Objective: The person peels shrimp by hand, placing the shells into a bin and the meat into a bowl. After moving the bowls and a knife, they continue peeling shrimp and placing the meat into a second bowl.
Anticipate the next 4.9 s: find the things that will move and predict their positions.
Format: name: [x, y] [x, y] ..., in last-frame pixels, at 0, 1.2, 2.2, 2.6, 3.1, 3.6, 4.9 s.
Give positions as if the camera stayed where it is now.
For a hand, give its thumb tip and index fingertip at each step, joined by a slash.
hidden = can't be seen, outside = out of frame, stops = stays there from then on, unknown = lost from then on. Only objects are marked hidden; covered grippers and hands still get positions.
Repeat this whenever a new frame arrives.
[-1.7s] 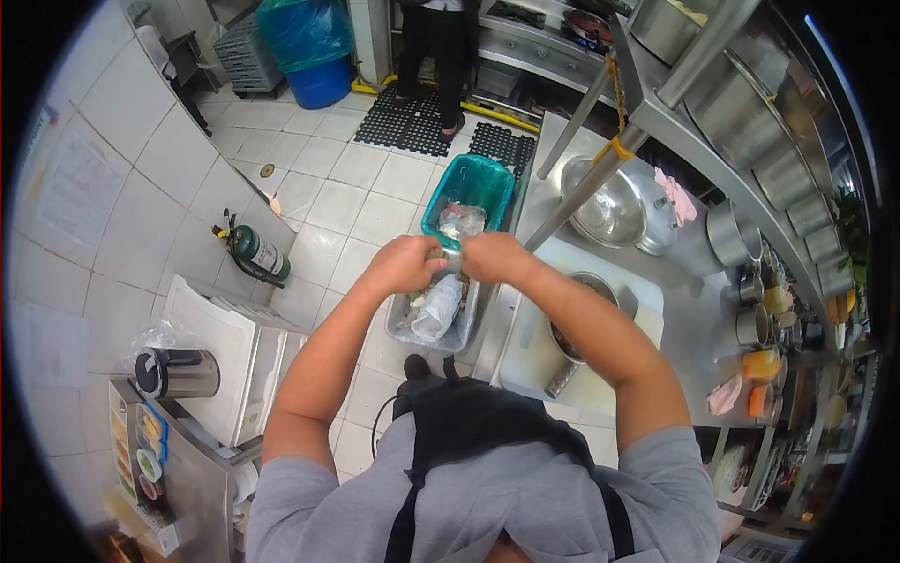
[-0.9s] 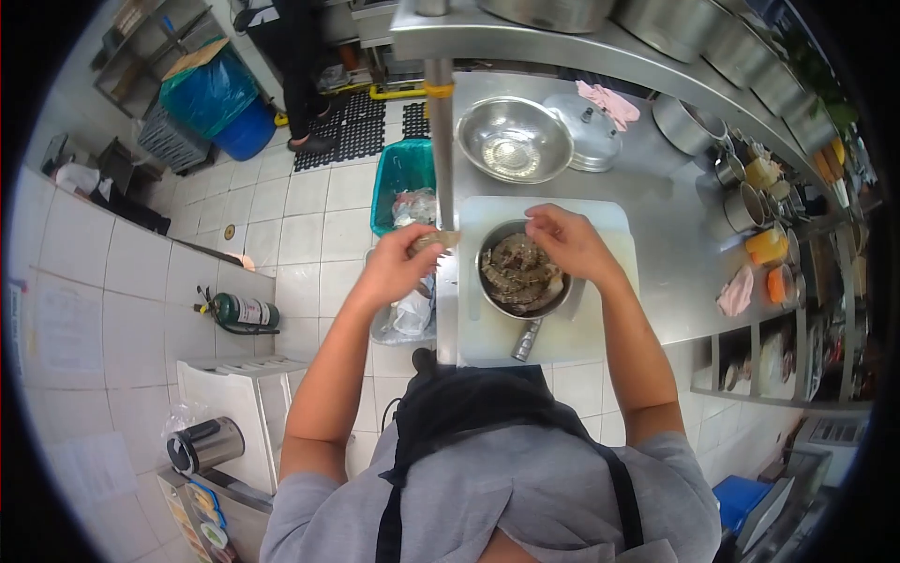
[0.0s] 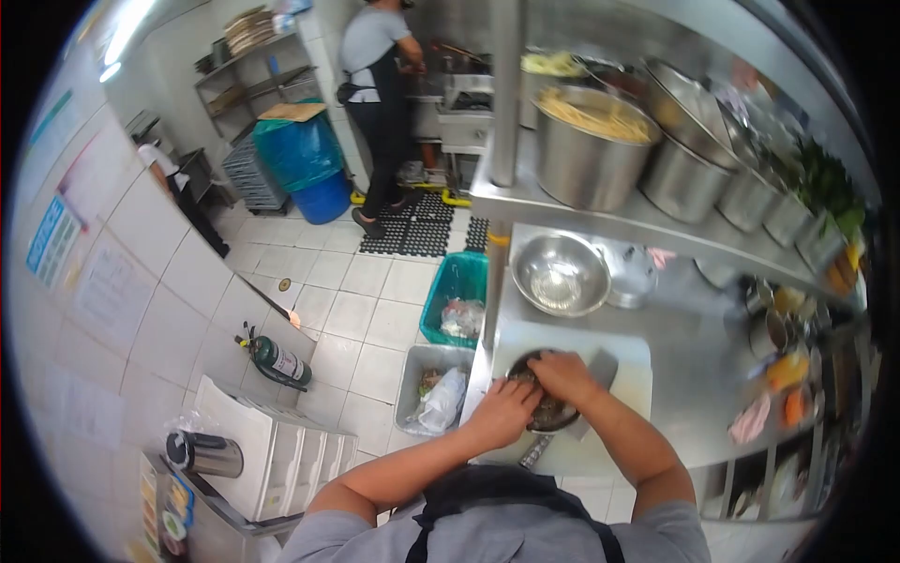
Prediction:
raw grey shrimp: hidden [549, 374] [401, 348] [376, 339] [448, 347] [560, 366] hidden
left hand: [531, 419]/[541, 389] [547, 383]/[543, 367] [404, 356]/[401, 349] [387, 343]/[385, 341] [453, 348]/[455, 349] [552, 374]/[559, 357] [536, 397]/[537, 387]
right hand: [539, 373]/[536, 366] [562, 402]/[567, 372] [416, 353]/[421, 348] [430, 355]/[437, 341] [546, 346]/[545, 331] [600, 399]/[602, 388] [551, 385]/[548, 357]

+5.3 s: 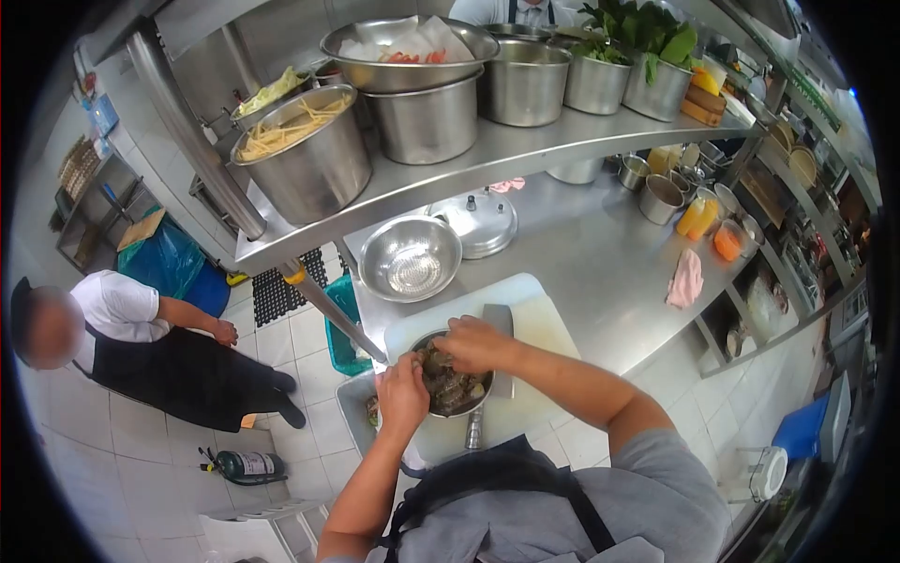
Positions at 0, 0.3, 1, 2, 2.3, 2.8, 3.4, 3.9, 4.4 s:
raw grey shrimp: hidden hidden [441, 346] [328, 397] [306, 404] [262, 399] [348, 365] [404, 353] hidden
left hand: [417, 368]/[415, 356] [419, 373]/[418, 354] [439, 354]/[437, 344] [335, 401]/[328, 392] [310, 408]/[304, 403] [268, 398]/[273, 397] [349, 368]/[350, 363] [402, 361]/[392, 346] [415, 393]/[406, 394]
right hand: [456, 362]/[446, 348] [462, 362]/[459, 352] [478, 354]/[472, 330] [345, 402]/[350, 391] [317, 407]/[325, 397] [318, 386]/[321, 372] [422, 338]/[420, 321] [476, 361]/[468, 344] [451, 390]/[431, 361]

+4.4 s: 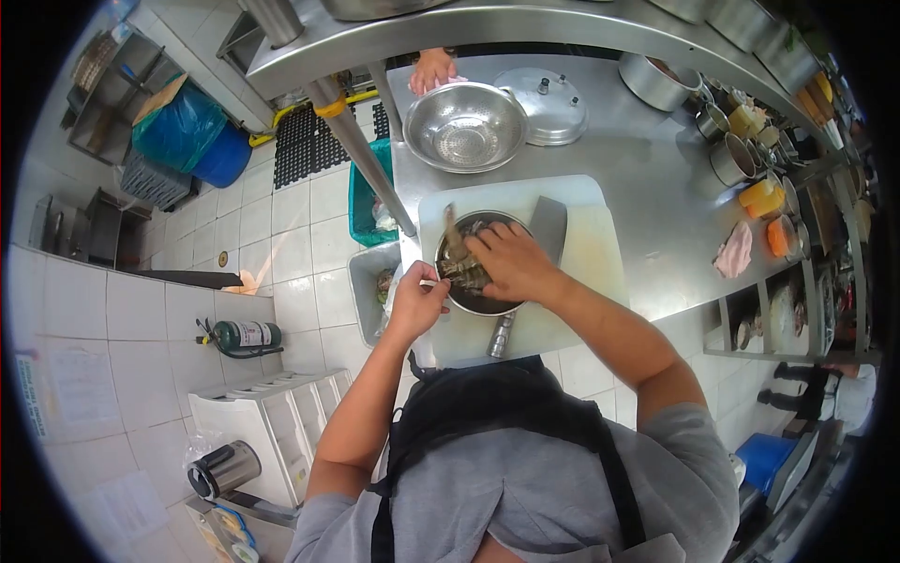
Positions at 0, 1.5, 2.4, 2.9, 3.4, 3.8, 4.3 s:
raw grey shrimp: hidden hidden [494, 206] [506, 232] [475, 234] [397, 259] [319, 291]
left hand: [447, 281]/[436, 280] [454, 299]/[440, 299] [488, 313]/[464, 286] [477, 324]/[479, 303] [464, 244]/[469, 243] [409, 266]/[399, 252] [323, 297]/[318, 291]
right hand: [490, 286]/[474, 246] [469, 286]/[464, 261] [490, 221]/[486, 213] [504, 244]/[504, 223] [484, 252]/[490, 235] [405, 272]/[417, 253] [329, 300]/[336, 287]

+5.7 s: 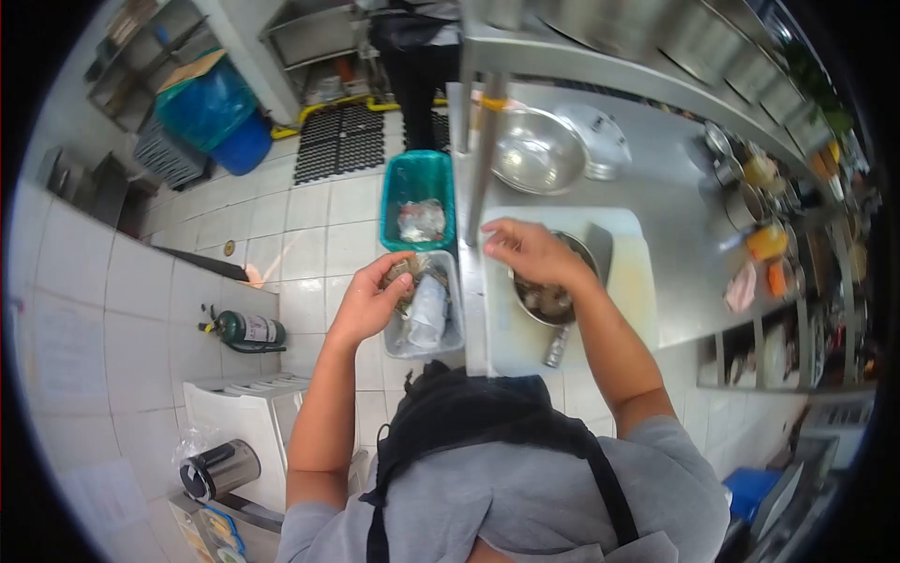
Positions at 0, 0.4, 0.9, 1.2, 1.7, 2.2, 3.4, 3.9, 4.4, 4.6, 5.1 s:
raw grey shrimp: [401, 269] [564, 257] hidden hidden hidden hidden hidden hidden hidden hidden hidden
left hand: [414, 281]/[419, 261] [561, 270]/[565, 249] [526, 278]/[537, 261] [528, 287]/[541, 260] [530, 287]/[531, 271] [546, 294]/[536, 280] [543, 292]/[543, 284] [555, 253]/[552, 247] [558, 277]/[557, 249] [565, 276]/[552, 237] [569, 276]/[540, 238]
right hand: [489, 251]/[489, 232] [587, 260]/[582, 247] [586, 287]/[584, 274] [581, 288]/[581, 278] [580, 287]/[583, 282] [574, 291]/[576, 285] [565, 299]/[568, 281] [581, 289]/[581, 268] [579, 302]/[583, 286] [577, 303]/[583, 285] [572, 305]/[579, 284]

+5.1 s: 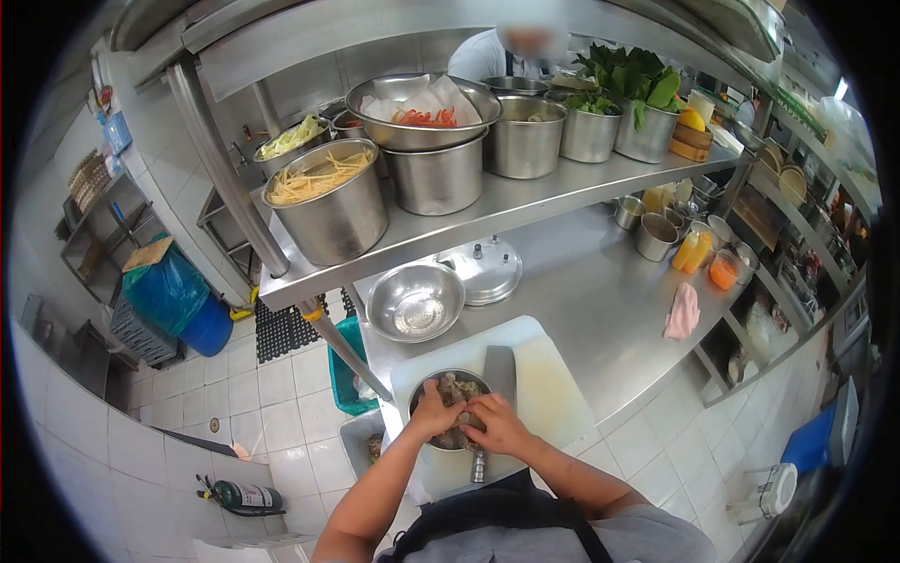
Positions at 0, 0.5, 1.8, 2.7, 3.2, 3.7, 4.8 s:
left hand: [463, 404]/[432, 380] [449, 407]/[448, 386] [454, 391]/[447, 378] [446, 398]/[447, 388] [455, 407]/[448, 385] [463, 411]/[451, 394] [456, 400]/[456, 387]
right hand: [465, 429]/[465, 410] [464, 429]/[466, 409] [457, 390]/[465, 378] [462, 410]/[468, 397] [458, 409]/[463, 391] [462, 401]/[462, 387] [463, 408]/[461, 389]

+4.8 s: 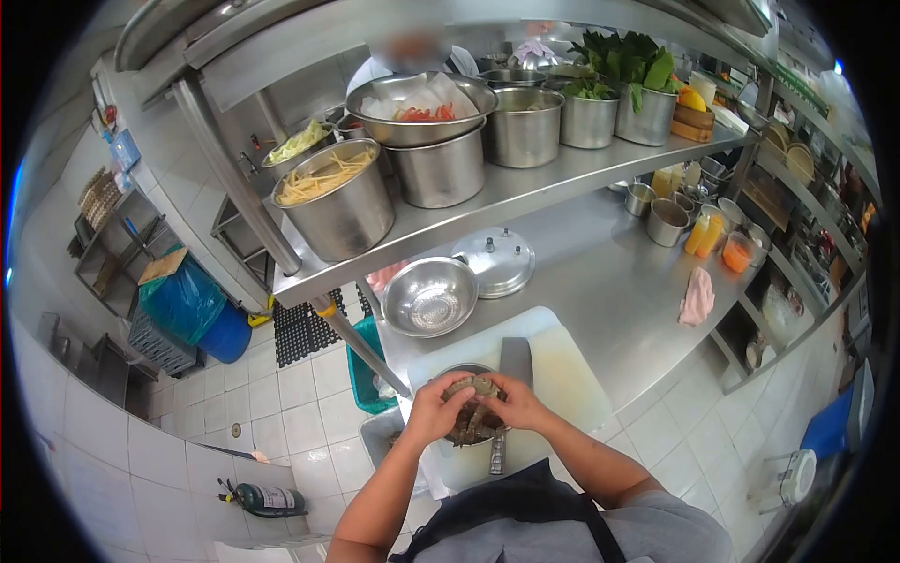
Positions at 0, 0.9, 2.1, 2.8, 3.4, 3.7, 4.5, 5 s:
raw grey shrimp: [474, 384] [461, 387] [441, 388] [435, 389] hidden hidden hidden hidden
left hand: [471, 391]/[470, 378] [452, 392]/[450, 383] [445, 401]/[433, 376] [434, 398]/[426, 382] [436, 423]/[430, 416] [428, 417]/[422, 410] [430, 415]/[424, 409] [438, 426]/[431, 424]
right hand: [479, 399]/[476, 380] [472, 407]/[473, 385] [464, 426]/[467, 400] [489, 376]/[490, 366] [464, 428]/[455, 384] [468, 399]/[463, 385] [458, 414]/[472, 375] [459, 432]/[456, 398]

